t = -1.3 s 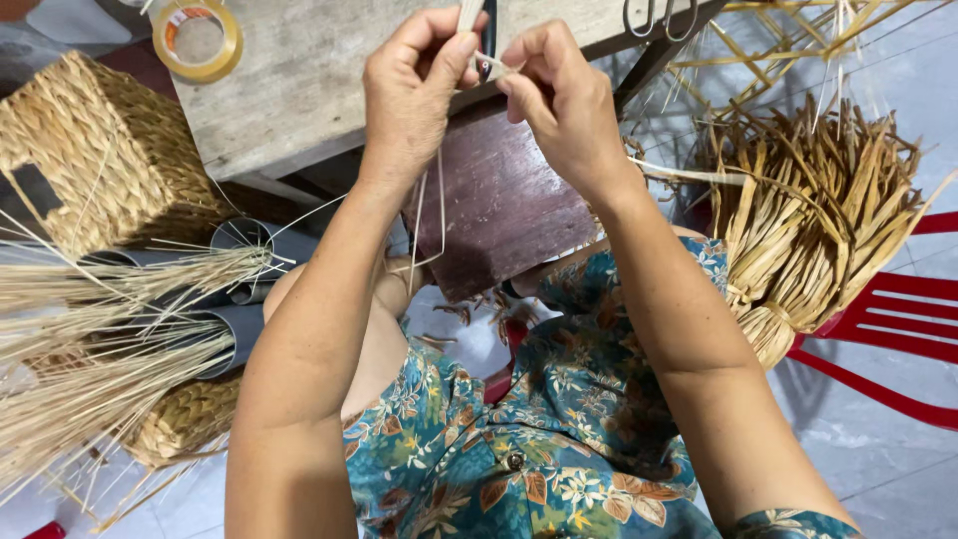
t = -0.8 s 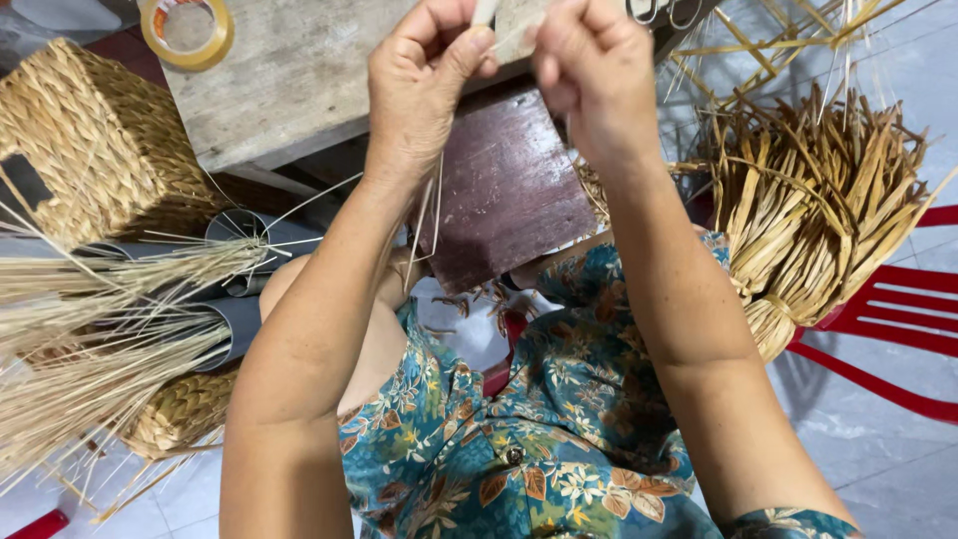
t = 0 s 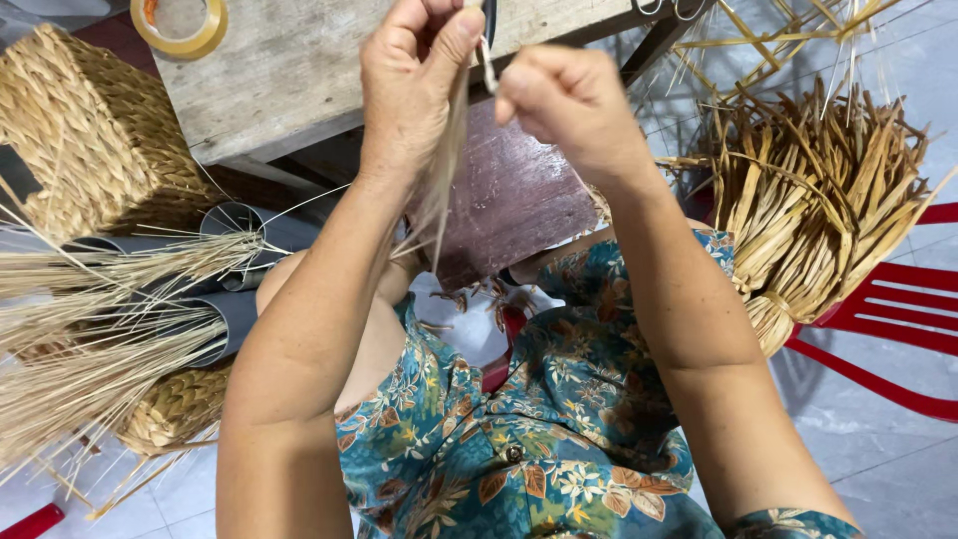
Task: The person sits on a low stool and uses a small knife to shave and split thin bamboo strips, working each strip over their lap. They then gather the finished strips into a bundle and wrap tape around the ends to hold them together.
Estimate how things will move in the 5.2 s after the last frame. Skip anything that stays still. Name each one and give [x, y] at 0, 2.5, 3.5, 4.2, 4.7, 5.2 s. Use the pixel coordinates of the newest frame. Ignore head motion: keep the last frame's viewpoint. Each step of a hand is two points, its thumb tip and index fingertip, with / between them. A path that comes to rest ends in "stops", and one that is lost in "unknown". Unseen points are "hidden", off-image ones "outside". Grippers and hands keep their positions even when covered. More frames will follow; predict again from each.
bundle of pale bamboo strips: [464, 37] [393, 37] [414, 97] [381, 82] [327, 78] [367, 91]
metal scissors: [666, 6] [663, 2] [477, 105] [530, 62] [556, 41] [579, 23]
thin bamboo tying strip: [488, 67] [436, 60] [411, 44] [440, 98] [448, 129] [441, 111]
left hand: [475, 14]/[476, 12] [398, 14]/[389, 4] [436, 83]/[429, 44] [404, 29]/[416, 40] [357, 18]/[365, 40] [382, 19]/[389, 44]
right hand: [521, 73]/[515, 108] outside [489, 100]/[437, 122] [528, 60]/[490, 80] unknown

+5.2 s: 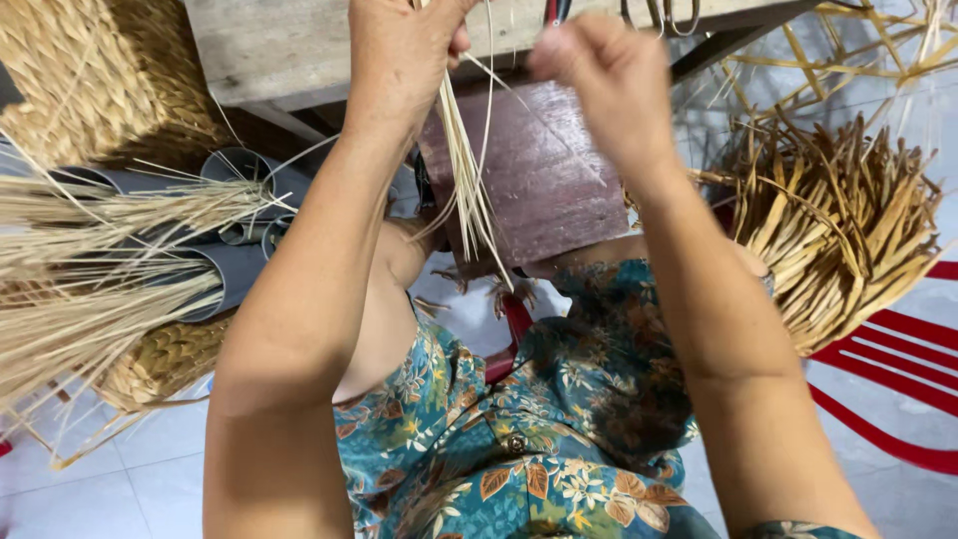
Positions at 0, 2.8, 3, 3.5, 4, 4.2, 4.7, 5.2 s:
bundle of pale bamboo strips: [439, 60] [495, 59] [490, 109] [666, 47] [640, 68] [639, 70] [601, 115] [631, 126]
thin bamboo tying strip: [516, 97] [715, 120] [649, 158] [803, 61] [763, 74] [745, 80] [690, 97] [704, 127]
left hand: outside/[474, 11] [412, 85]/[412, 11] [648, 70]/[648, 47] [722, 26]/[697, 32] [648, 65]/[653, 33] [658, 59]/[687, 10] [653, 113]/[683, 93] [660, 125]/[716, 97]
right hand: [559, 39]/[551, 45] [823, 4]/[800, 43] [716, 35]/[682, 67] [810, 47]/[794, 27] [687, 57]/[664, 65] [669, 67]/[645, 74] [727, 60]/[734, 56] [724, 66]/[726, 60]

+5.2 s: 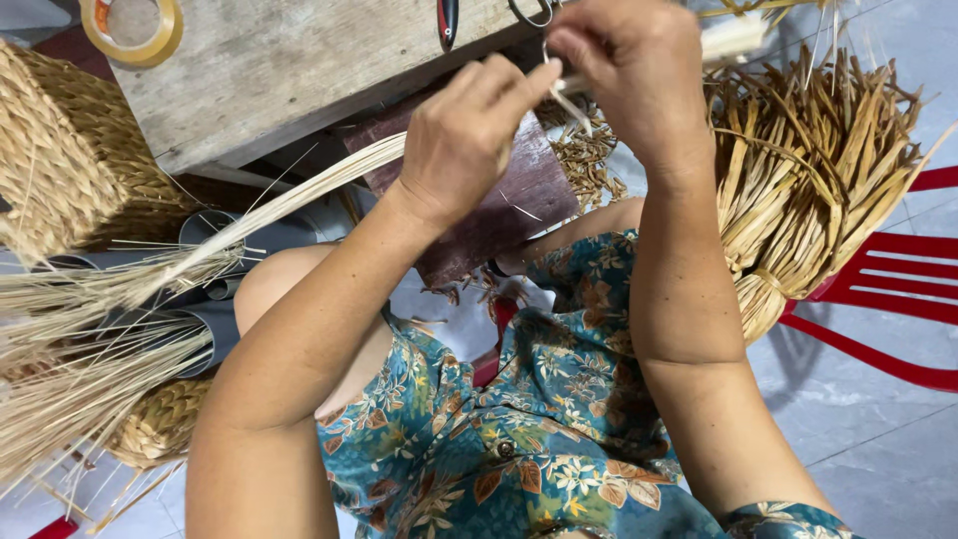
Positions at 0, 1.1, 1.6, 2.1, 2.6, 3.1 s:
bundle of pale bamboo strips: [486, 108] [464, 73] [467, 53] [429, 41] [479, 63] [471, 57]
thin bamboo tying strip: [560, 93] [529, 63] [497, 71] [467, 60] [505, 58] [494, 50]
left hand: [517, 100]/[549, 62] [493, 57]/outside [496, 48]/[488, 40] [451, 48]/[442, 29] [489, 69]/[488, 46] [479, 68]/[471, 53]
right hand: [563, 32]/[564, 27] [527, 56]/[517, 60] [503, 80]/[496, 85] [487, 75]/[494, 46] [518, 34]/[508, 43] [510, 23]/[502, 48]

